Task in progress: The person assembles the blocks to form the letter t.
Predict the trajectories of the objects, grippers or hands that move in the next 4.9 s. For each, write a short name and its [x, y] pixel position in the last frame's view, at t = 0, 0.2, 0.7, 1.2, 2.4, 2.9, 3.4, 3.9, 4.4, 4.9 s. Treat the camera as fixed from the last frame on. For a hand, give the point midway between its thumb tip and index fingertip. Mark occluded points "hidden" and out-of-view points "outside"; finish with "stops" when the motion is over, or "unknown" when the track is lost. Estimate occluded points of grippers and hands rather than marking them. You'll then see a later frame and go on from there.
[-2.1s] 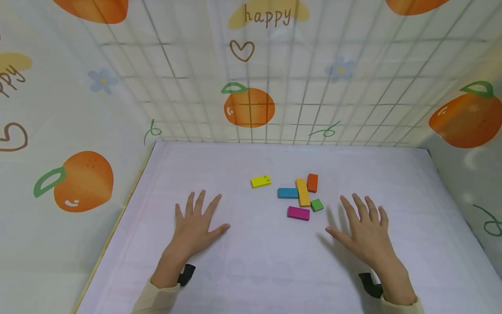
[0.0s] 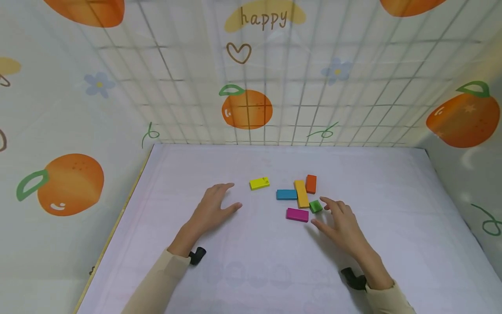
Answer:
bright yellow block: [260, 183] [260, 183] [260, 183] [260, 183] [260, 183] [259, 182] [260, 184] [256, 189] [249, 195] [242, 204]
left hand: [236, 195] [237, 192] [243, 187] [249, 185] [255, 184] [254, 184] [255, 185] [251, 190] [243, 196] [236, 205]
right hand: [314, 211] [312, 211] [306, 213] [304, 214] [302, 216] stops

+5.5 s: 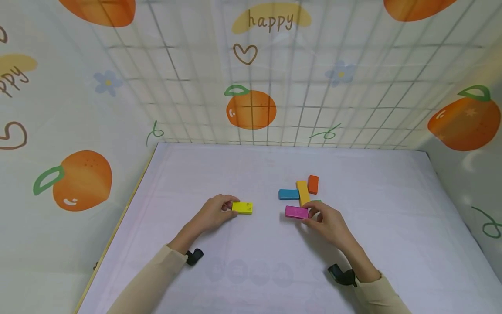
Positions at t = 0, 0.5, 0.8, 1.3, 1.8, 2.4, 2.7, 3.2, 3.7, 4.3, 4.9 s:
magenta block: [296, 212] [295, 212] [295, 212] [292, 212] [288, 211] [276, 209] [270, 211] [264, 208] stops
right hand: [301, 215] [300, 214] [299, 215] [296, 214] [292, 213] [280, 211] [273, 212] [268, 209] stops

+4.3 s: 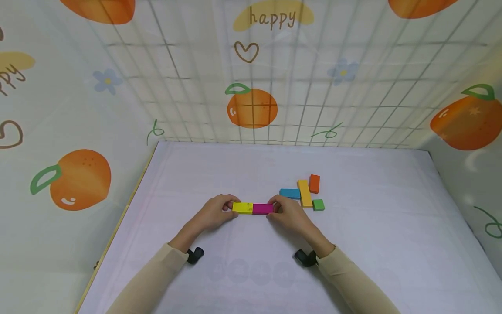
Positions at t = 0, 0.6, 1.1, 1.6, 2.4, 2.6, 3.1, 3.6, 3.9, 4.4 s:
right hand: [266, 210] [266, 210] [266, 209] [272, 208] [289, 204] [294, 202] [309, 190] [314, 182] [317, 179] [315, 183]

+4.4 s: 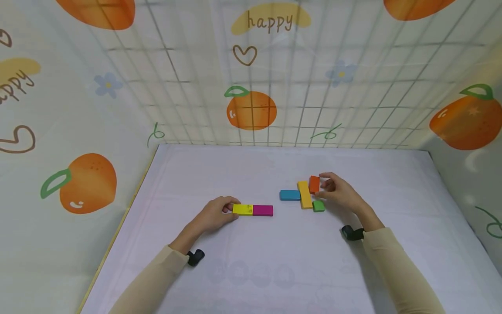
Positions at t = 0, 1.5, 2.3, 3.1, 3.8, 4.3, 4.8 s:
red-orange block: [315, 184] [315, 184] [315, 183] [303, 187] [291, 188] [282, 189] [274, 190]
right hand: [315, 184] [315, 185] [315, 184] [303, 188] [291, 190] [283, 190] [274, 191]

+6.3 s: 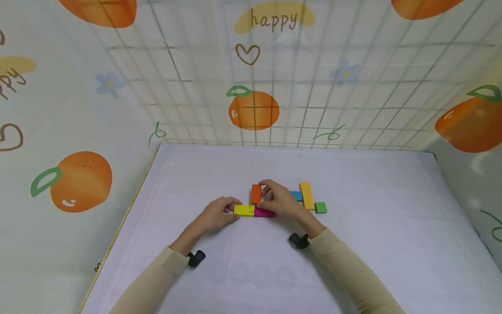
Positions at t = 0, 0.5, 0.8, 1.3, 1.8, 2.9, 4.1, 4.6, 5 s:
right hand: [256, 194] [255, 195] [255, 196] [255, 196] [256, 195] [284, 192] [305, 195] [310, 192] [308, 192]

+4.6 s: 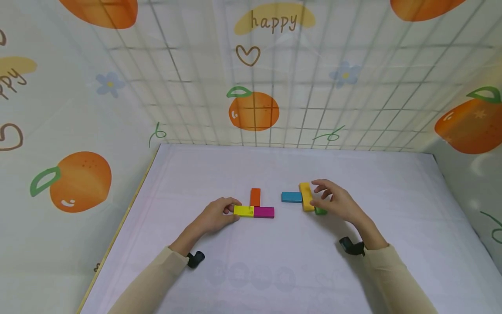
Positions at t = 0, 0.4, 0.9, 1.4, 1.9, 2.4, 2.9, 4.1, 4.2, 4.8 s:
long amber block: [307, 196] [307, 196] [307, 196] [307, 196] [307, 196] [308, 196] [306, 197] [288, 212] [286, 213] [278, 215]
right hand: [310, 192] [308, 193] [305, 193] [305, 197] [304, 196] [305, 197] [303, 198] [286, 213] [285, 213] [276, 216]

